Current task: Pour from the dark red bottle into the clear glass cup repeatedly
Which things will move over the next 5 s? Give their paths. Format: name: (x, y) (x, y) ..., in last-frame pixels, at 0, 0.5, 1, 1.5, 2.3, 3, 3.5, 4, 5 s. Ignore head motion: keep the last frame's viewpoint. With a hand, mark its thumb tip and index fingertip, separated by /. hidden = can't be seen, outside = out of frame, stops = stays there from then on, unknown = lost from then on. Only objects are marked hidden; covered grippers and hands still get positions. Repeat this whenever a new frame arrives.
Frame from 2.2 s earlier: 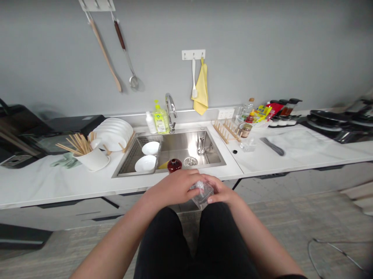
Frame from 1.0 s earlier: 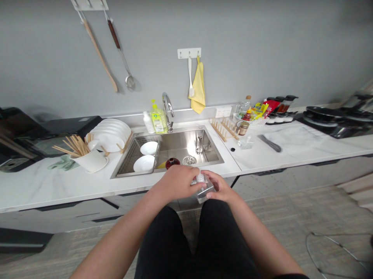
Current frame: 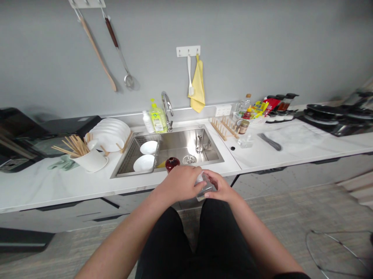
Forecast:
clear square glass bottle: (205, 188) (205, 188) (205, 187) (201, 184) (200, 183) (200, 180) (198, 179) (197, 175) (207, 169)
white bottle cap with tube: (200, 178) (198, 178) (198, 178) (192, 168) (193, 168) (188, 166) (185, 166) (162, 161) (87, 184)
left hand: (204, 183)/(199, 179) (205, 180)/(195, 180) (203, 180)/(199, 178) (197, 170)/(189, 172) (195, 171)/(197, 168) (192, 169)/(192, 168) (187, 168)/(187, 166) (157, 167)/(155, 165) (95, 185)/(86, 186)
right hand: (204, 198)/(200, 172) (204, 198)/(200, 172) (203, 197)/(200, 172) (202, 195)/(199, 172) (201, 193)/(200, 170) (200, 191)/(200, 168) (198, 190)/(198, 168) (196, 186)/(197, 165) (206, 176)/(209, 161)

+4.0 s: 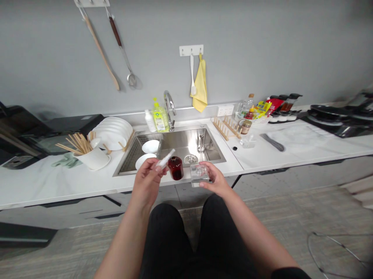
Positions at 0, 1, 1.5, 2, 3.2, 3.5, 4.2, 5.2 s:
clear square glass bottle: (199, 174) (210, 168) (210, 169) (209, 168) (143, 178) (140, 174) (168, 148) (173, 147)
white bottle cap with tube: (165, 160) (91, 182) (92, 179) hidden (94, 178) stops
dark red bottle: (175, 168) (175, 168) (175, 168) (175, 168) (175, 168) (178, 165) (188, 149) (186, 145)
left hand: (160, 165)/(158, 163) (98, 183)/(90, 183) (98, 180)/(89, 182) (101, 174)/(89, 171) (147, 187)/(138, 171) (144, 181)/(136, 167) (170, 152)/(165, 144) (175, 151)/(172, 143)
right hand: (199, 185)/(199, 164) (208, 176)/(211, 161) (209, 176)/(211, 161) (208, 176)/(210, 159) (176, 179)/(181, 152) (173, 172)/(178, 154) (186, 155)/(186, 144) (185, 153)/(185, 141)

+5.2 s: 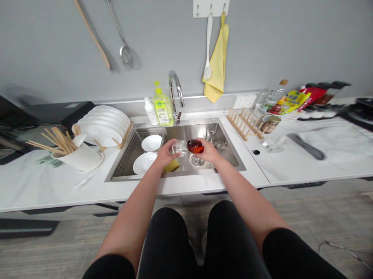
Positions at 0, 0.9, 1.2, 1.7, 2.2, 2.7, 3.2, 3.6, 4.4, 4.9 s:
right hand: (194, 156)/(194, 140) (196, 156)/(193, 140) (196, 156)/(192, 140) (196, 158)/(192, 142) (195, 159)/(192, 144) (194, 160)/(191, 148) stops

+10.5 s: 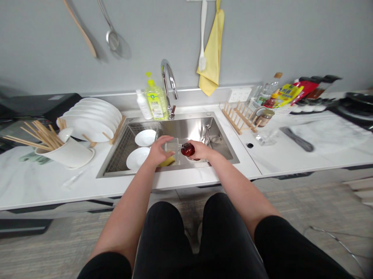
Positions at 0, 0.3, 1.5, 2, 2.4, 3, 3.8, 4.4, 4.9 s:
clear square glass bottle: (171, 145) (171, 145) (171, 144) (171, 144) (172, 143) (172, 143) (173, 140) (174, 137) (175, 137)
left hand: (176, 152)/(174, 139) (175, 152)/(174, 140) (176, 150)/(173, 138) (175, 150)/(172, 137) (176, 149)/(173, 136) (176, 149)/(173, 135) (176, 147)/(175, 133) (178, 145)/(176, 131) (178, 144)/(177, 129)
right hand: (190, 158)/(185, 148) (191, 159)/(185, 148) (188, 158)/(184, 144) (188, 156)/(184, 142) (188, 156)/(184, 143) (188, 157)/(184, 143) (188, 156)/(185, 142) (188, 154)/(185, 140) (188, 153)/(186, 138)

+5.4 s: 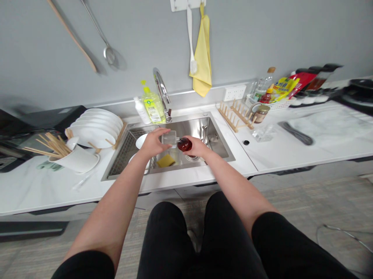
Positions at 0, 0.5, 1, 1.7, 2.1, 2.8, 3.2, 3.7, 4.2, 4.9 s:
clear square glass bottle: (169, 139) (170, 138) (170, 137) (171, 137) (170, 137) (171, 136) (171, 136) (172, 135) (173, 134) (175, 133)
left hand: (172, 145)/(172, 131) (173, 144)/(173, 130) (173, 144)/(173, 130) (173, 144)/(173, 130) (173, 144)/(174, 130) (174, 143)/(175, 129) (174, 143)/(176, 129) (175, 142)/(177, 128) (175, 141)/(178, 127) (175, 140)/(181, 126)

